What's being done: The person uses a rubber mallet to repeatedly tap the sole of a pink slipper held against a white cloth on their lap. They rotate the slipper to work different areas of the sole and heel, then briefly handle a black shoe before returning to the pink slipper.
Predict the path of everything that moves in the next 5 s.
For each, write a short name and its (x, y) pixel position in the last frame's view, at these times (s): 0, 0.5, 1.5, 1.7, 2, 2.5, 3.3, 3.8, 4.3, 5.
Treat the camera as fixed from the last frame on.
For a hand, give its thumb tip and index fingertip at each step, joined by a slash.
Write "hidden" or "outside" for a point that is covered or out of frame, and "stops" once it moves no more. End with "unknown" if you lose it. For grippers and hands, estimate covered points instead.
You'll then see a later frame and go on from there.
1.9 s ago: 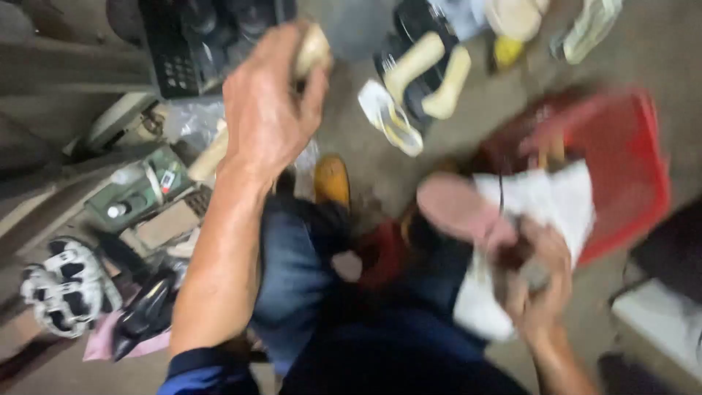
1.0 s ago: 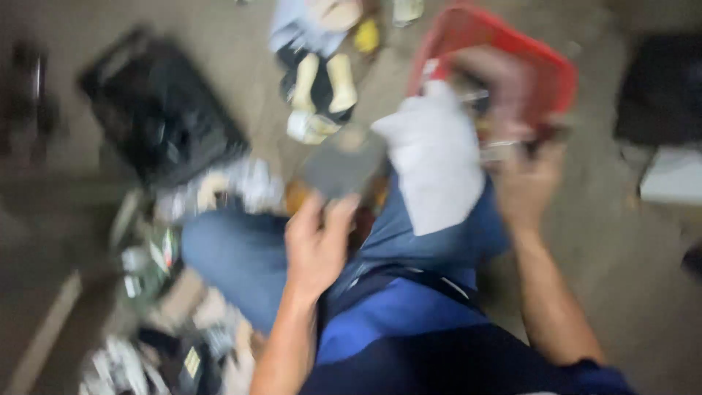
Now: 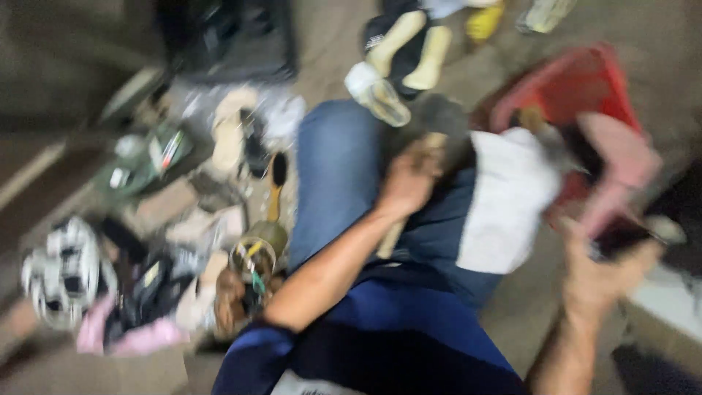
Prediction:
rubber mallet with wooden handle: (437, 134) (511, 186) (494, 177) (507, 169) (499, 172) (400, 150) (439, 96) (455, 151) (477, 169) (469, 176)
black heeled sandal with pink sole: (616, 187) (520, 150) (533, 148) (531, 152) (529, 152) (511, 192) (515, 176) (513, 166) (501, 164) (503, 162)
left hand: (432, 154)/(440, 151) (484, 203)/(494, 181) (473, 198)/(475, 170) (481, 198)/(475, 190) (475, 198)/(483, 169) (414, 200)/(418, 197) (418, 141)/(421, 120) (429, 178)/(435, 160) (449, 195)/(453, 174) (444, 197)/(441, 189)
right hand: (563, 222)/(656, 224) (495, 196)/(534, 177) (510, 197)/(544, 177) (513, 194)/(544, 180) (510, 195)/(535, 177) (520, 240)/(546, 208) (527, 195)/(545, 173) (525, 181)/(535, 157) (536, 146)/(543, 148) (522, 128)/(533, 119)

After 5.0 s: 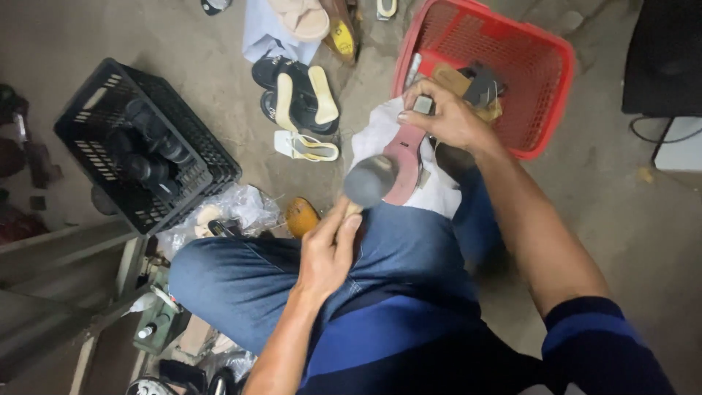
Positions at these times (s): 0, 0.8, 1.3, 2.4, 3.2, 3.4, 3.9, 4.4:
rubber mallet with wooden handle: (367, 184) (335, 220) (399, 198) (358, 157) (352, 154) (354, 153) (347, 147) (369, 170)
black heeled sandal with pink sole: (407, 148) (420, 161) (410, 144) (419, 148) (425, 152) (417, 147) (399, 142) (397, 143)
left hand: (355, 215)/(354, 207) (361, 232)/(357, 234) (387, 225)/(386, 195) (352, 187)/(357, 202) (348, 187)/(351, 204) (348, 181)/(339, 164) (342, 175)/(347, 163) (363, 198)/(360, 186)
right hand: (400, 114)/(405, 102) (420, 130)/(423, 82) (432, 123)/(432, 88) (424, 189)/(427, 131) (433, 193)/(441, 137) (424, 190)/(430, 133) (408, 182)/(403, 124) (406, 194)/(406, 132)

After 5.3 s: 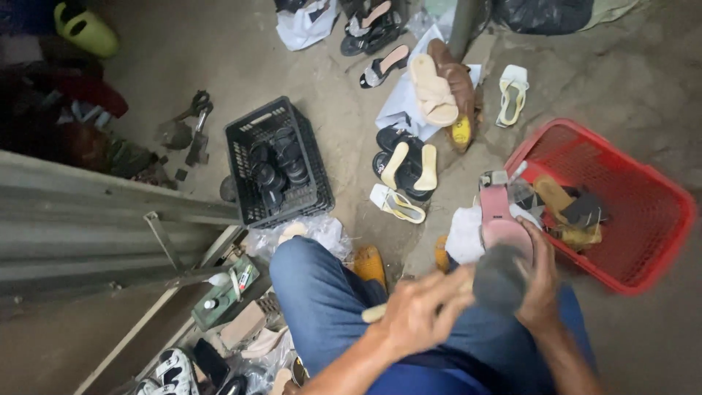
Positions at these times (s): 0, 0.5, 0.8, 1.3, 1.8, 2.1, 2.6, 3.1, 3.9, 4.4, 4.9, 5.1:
rubber mallet with wooden handle: (494, 281) (495, 271) (483, 252) (475, 261) (439, 256) (418, 221) (384, 227) (424, 230) (458, 215) (433, 219) (446, 223) (450, 219)
black heeled sandal with pink sole: (500, 219) (505, 220) (492, 214) (519, 224) (526, 234) (673, 315) (559, 357) (610, 303) (532, 248) (533, 221) (516, 226) (520, 223)
white cloth: (467, 235) (467, 235) (467, 235) (467, 235) (467, 235) (467, 235) (496, 253) (511, 273) stops
left hand: (468, 295)/(475, 266) (474, 288)/(474, 259) (457, 277)/(457, 251) (441, 278)/(449, 283) (433, 277)/(420, 287) (444, 252)/(429, 251) (407, 263)/(398, 275) (417, 253)/(422, 259) (441, 244)/(444, 249) (428, 241)/(430, 245) (434, 246)/(436, 239) (430, 244)/(433, 230)
right hand: (517, 266)/(524, 225) (530, 213)/(544, 161) (477, 188)/(478, 178) (525, 188)/(536, 180) (553, 204)/(569, 212) (630, 274)/(589, 257) (535, 315)/(537, 321) (649, 287)/(650, 300) (571, 232)/(572, 225) (577, 206)/(578, 202) (535, 256)/(545, 230) (545, 261)/(553, 230)

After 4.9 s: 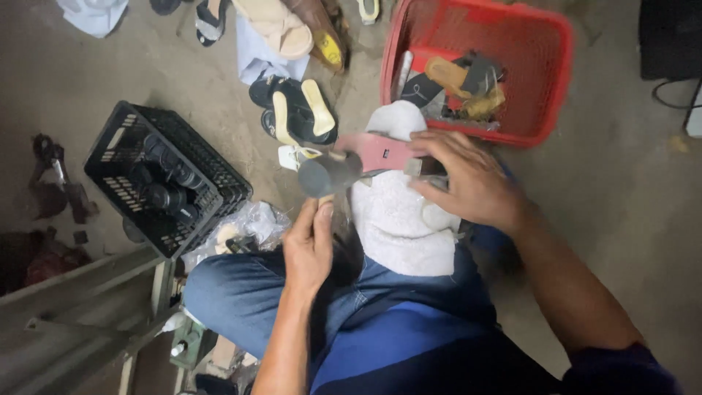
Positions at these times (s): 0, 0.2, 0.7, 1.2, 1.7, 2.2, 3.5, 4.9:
rubber mallet with wooden handle: (328, 178) (327, 175) (358, 171) (361, 185) (363, 189) (371, 194) stops
black heeled sandal with pink sole: (386, 154) (389, 149) (379, 133) (383, 136) (381, 136) (378, 135) (384, 141) (383, 145)
left hand: (327, 209)/(327, 198) (318, 212)/(316, 195) (351, 199)/(344, 195) (354, 209)/(352, 204) (357, 221)/(358, 217) (355, 223)/(356, 224) (360, 223)/(359, 211) (359, 225)/(349, 198)
right hand: (417, 175)/(413, 146) (425, 177)/(422, 141) (399, 175)/(415, 140) (397, 190)/(416, 152) (403, 201)/(418, 157) (400, 199)/(415, 155) (407, 200)/(400, 136) (397, 197)/(406, 163)

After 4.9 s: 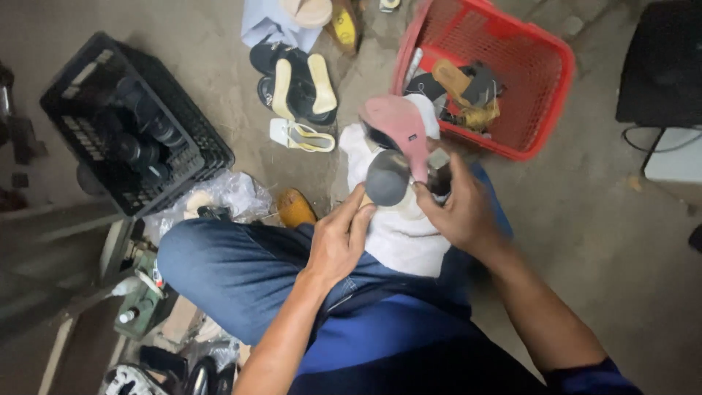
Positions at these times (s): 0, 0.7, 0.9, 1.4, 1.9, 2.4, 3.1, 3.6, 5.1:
rubber mallet with wooden handle: (385, 182) (333, 143) (276, 171) (322, 154) (355, 172) (390, 132) (369, 118) (371, 124) (403, 153)
black heeled sandal with pink sole: (406, 134) (403, 142) (409, 165) (411, 165) (446, 178) (450, 166) (435, 168) (441, 168) (438, 184)
left hand: (370, 210)/(362, 182) (315, 182)/(320, 178) (297, 205)/(309, 213) (322, 191)/(329, 205) (339, 200)/(332, 202) (371, 164)/(363, 129) (349, 156)/(349, 127) (350, 162)/(349, 133) (368, 185)/(375, 168)
right hand: (410, 188)/(425, 155) (416, 177)/(421, 133) (435, 196)/(432, 148) (437, 183)/(429, 143) (489, 147)/(446, 165) (445, 226)/(516, 121) (452, 207)/(502, 135) (450, 204)/(510, 126) (421, 206)/(443, 179)

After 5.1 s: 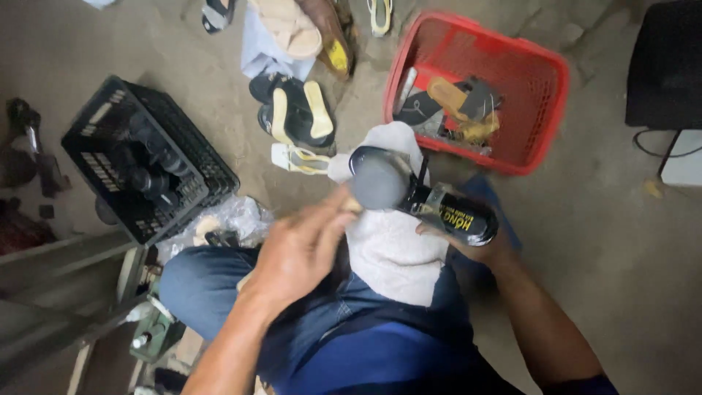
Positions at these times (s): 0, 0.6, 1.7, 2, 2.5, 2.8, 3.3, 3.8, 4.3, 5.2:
rubber mallet with wooden handle: (380, 183) (324, 194) (325, 271) (394, 264) (372, 235) (385, 204) (330, 173) (342, 175) (317, 139) (299, 175)
black heeled sandal with pink sole: (430, 202) (412, 174) (382, 189) (379, 186) (364, 176) (364, 169) (402, 203) (399, 193) (400, 188) (382, 210)
left hand: (345, 216)/(353, 199) (318, 236)/(326, 248) (328, 293)/(332, 279) (346, 292)/(352, 283) (337, 268)/(328, 266) (343, 247)/(349, 254) (321, 219)/(336, 229) (335, 206)/(323, 215) (346, 183)/(327, 167) (337, 210)/(318, 217)
right hand: (414, 225)/(434, 198) (401, 213)/(433, 170) (393, 228)/(400, 184) (393, 225)/(397, 194) (393, 229)/(398, 201) (400, 224)/(406, 193) (397, 214)/(403, 197) (404, 218)/(411, 178) (443, 236)/(464, 170) (412, 236)/(420, 197)

